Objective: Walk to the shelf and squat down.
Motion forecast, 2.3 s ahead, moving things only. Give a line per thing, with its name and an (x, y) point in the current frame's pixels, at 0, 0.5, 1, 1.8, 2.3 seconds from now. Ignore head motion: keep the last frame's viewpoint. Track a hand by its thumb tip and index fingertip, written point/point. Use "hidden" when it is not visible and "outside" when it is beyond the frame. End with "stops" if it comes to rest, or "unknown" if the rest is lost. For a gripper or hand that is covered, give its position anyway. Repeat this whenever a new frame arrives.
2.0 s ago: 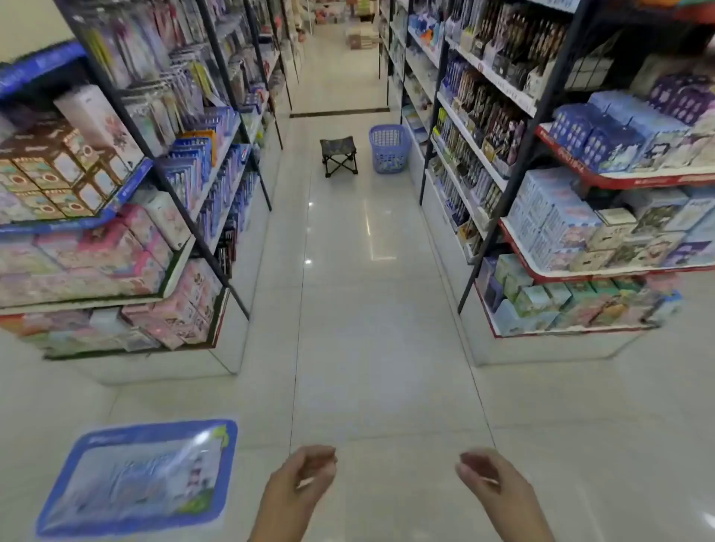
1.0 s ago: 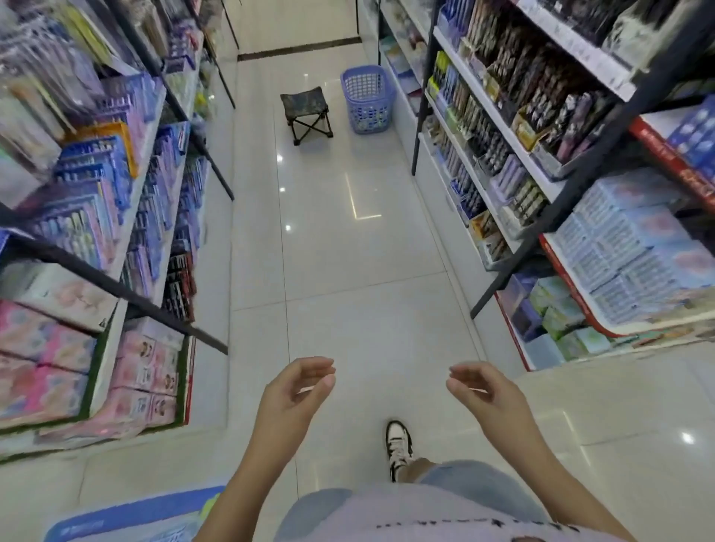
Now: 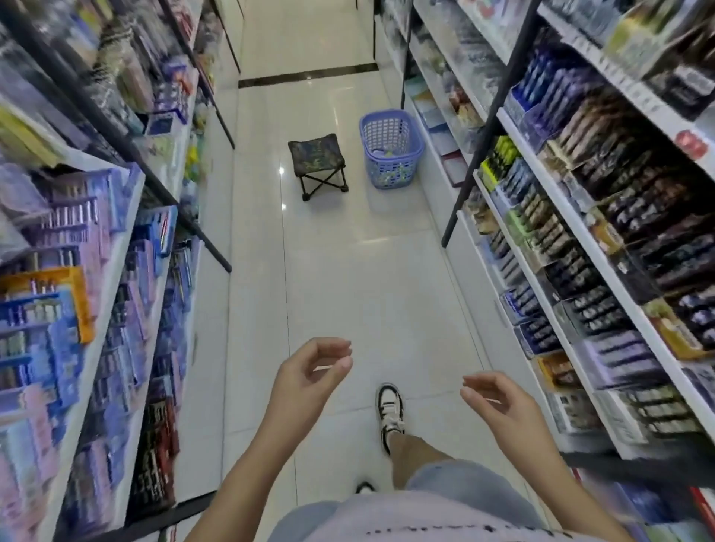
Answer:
left hand: (348, 360)/(349, 349) (297, 224)/(296, 215) (300, 101)/(301, 93) (275, 35)/(276, 27) outside
right hand: (460, 392)/(462, 382) (363, 192)/(364, 186) (367, 123)/(367, 118) (317, 28)/(318, 25) (352, 31)/(353, 26)

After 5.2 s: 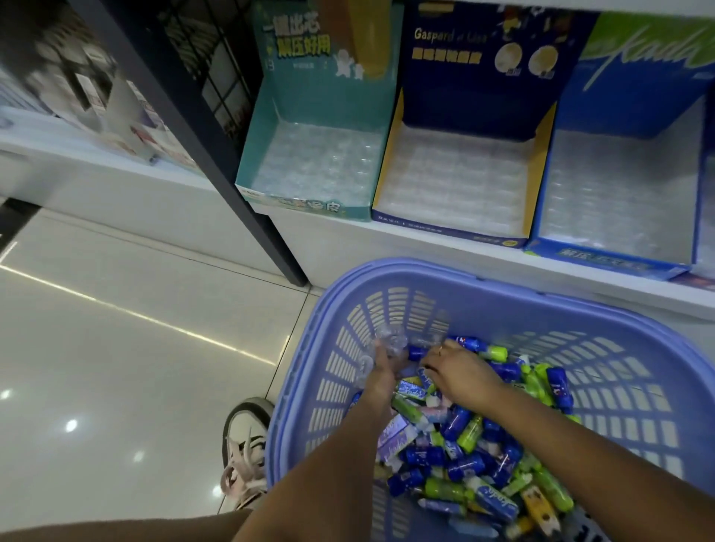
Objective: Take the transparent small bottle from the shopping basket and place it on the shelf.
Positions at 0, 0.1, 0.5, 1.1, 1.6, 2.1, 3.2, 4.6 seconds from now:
left hand: (387, 339)/(412, 351) (405, 344)/(416, 358) (373, 414)/(367, 415) (422, 383)/(436, 405) (438, 411)/(433, 407) (436, 407)/(412, 404) (371, 401)/(362, 389) outside
right hand: (427, 364)/(420, 359) (419, 377)/(413, 361) (386, 382)/(393, 357) (432, 418)/(438, 419) (440, 358)/(415, 336) (434, 380)/(432, 368) (427, 373)/(419, 336) outside

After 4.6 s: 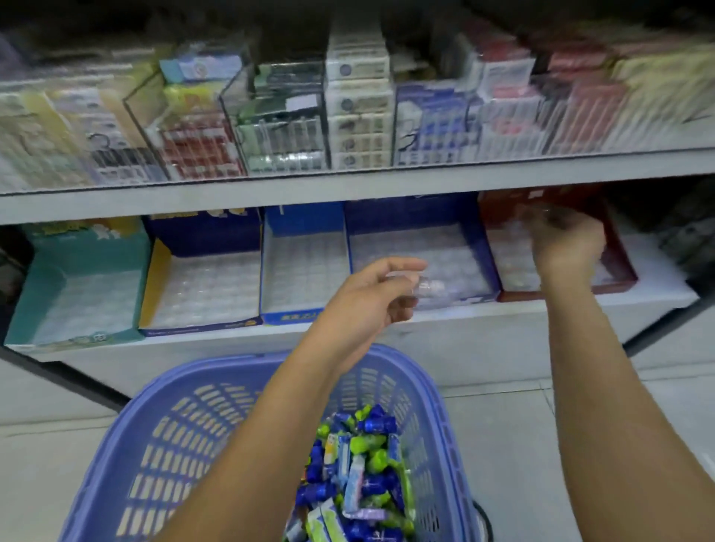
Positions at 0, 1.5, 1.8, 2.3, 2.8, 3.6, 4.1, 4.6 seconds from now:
small transparent bottle: (534, 218) (495, 220) stops
small transparent bottle: (429, 291) (517, 223) (506, 228) (502, 234) stops
small transparent bottle: hidden hidden hidden hidden hidden (261, 446) (260, 394) (463, 241)
left hand: (414, 279)/(429, 269) (466, 281)/(458, 257) (464, 281)/(457, 260) (460, 286)/(454, 257) (228, 478)/(233, 461) (239, 475)/(220, 474) (249, 469)/(239, 481) (349, 344)/(374, 352)
right hand: (519, 209)/(523, 218) (505, 226)/(524, 230) (501, 224)/(517, 228) (498, 214)/(512, 252) (283, 418)/(286, 399) (262, 453)/(264, 437) (267, 390)/(249, 394) (460, 254)/(470, 227)

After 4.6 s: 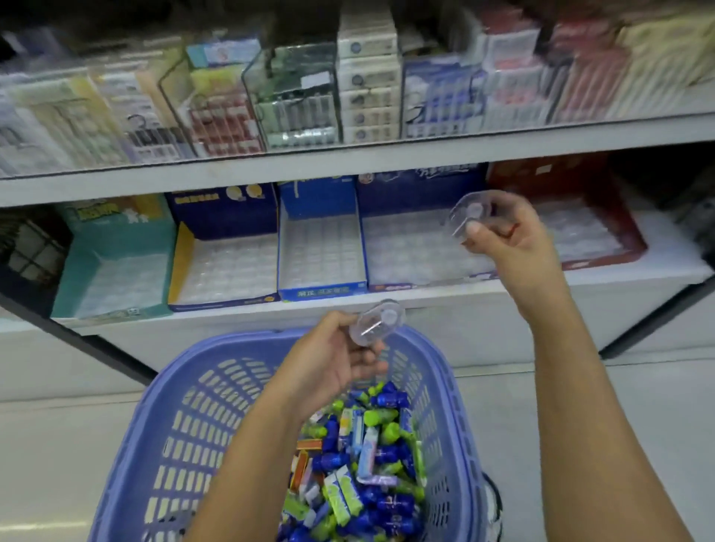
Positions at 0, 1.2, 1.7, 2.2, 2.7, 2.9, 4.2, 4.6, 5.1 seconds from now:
small transparent bottle: (469, 216) (530, 198) stops
small transparent bottle: (377, 322) (492, 224) (551, 201) (540, 213) stops
small transparent bottle: hidden hidden hidden hidden hidden hidden (324, 336) (577, 204) (560, 194)
small transparent bottle: hidden hidden hidden hidden hidden hidden (296, 369) (496, 237) (541, 254)
left hand: (360, 315)/(384, 323) (483, 231)/(487, 234) (530, 267)/(542, 242) (525, 286)/(537, 246) (392, 344)/(400, 335) (273, 422)/(272, 410) (291, 365)/(291, 390) (497, 251)/(498, 234) (542, 257)/(542, 227)
right hand: (467, 228)/(476, 202) (547, 189)/(544, 175) (541, 202)/(560, 189) (530, 216)/(550, 197) (411, 238)/(426, 240) (305, 396)/(308, 384) (329, 344)/(321, 319) (580, 214)/(597, 187) (581, 192)/(567, 175)

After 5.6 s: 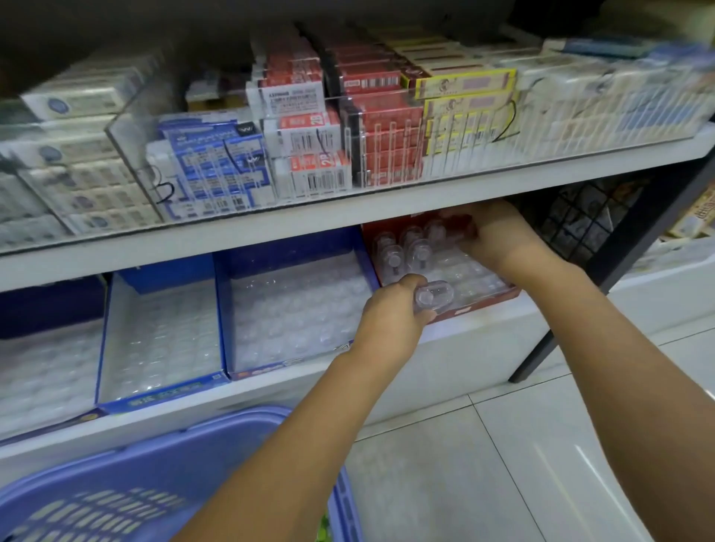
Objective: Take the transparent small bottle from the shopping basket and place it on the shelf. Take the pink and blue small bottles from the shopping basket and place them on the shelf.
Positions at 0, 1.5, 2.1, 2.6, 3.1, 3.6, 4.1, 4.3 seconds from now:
small transparent bottle: (433, 295) (448, 244) stops
green and blue Kada bottle: hidden hidden hidden (224, 493) (77, 362) (144, 275) (144, 275) (145, 281)
small pink bottle: hidden hidden hidden (184, 526) (41, 389) (99, 371) (92, 367) (96, 365)
left hand: (431, 306)/(424, 274) (382, 335)/(391, 326) outside (198, 534)/outside (58, 375)/(81, 387) (116, 359)/(79, 407) (112, 356)/(74, 403) (114, 357)/(85, 403)
right hand: (459, 236)/(441, 213) (400, 277)/(417, 279) (305, 519)/(302, 529) (225, 501)/(222, 478) (65, 370)/(76, 348) (139, 267)/(156, 265) (136, 274)/(150, 263) (140, 278)/(148, 273)

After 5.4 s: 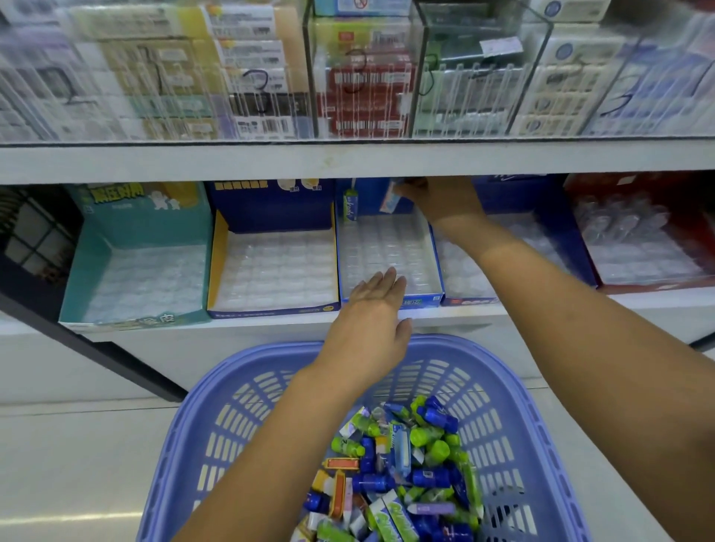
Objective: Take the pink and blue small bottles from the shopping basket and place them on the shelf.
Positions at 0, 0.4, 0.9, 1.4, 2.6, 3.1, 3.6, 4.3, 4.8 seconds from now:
small light blue bottle: (401, 447) (401, 447) (401, 447) (402, 464) (325, 239) (204, 205) (193, 233) stops
green and blue Kada bottle: (384, 521) (384, 521) (384, 521) (386, 518) (295, 273) (183, 287) (193, 289) (213, 279) (373, 210)
left hand: (407, 311)/(401, 265) (409, 316)/(408, 265) (407, 310)/(410, 276) (395, 536)/(392, 498) (292, 266)/(301, 259) (182, 288)/(181, 272) (187, 285)/(187, 270) (218, 278)/(219, 268) (381, 295)/(371, 258)
right hand: (396, 184)/(402, 188) (387, 184)/(392, 176) (396, 205)/(401, 186) (414, 463)/(389, 450) (332, 256)/(336, 234) (219, 203)/(206, 210) (197, 221)/(200, 231) (233, 218)/(229, 240) (382, 200)/(385, 195)

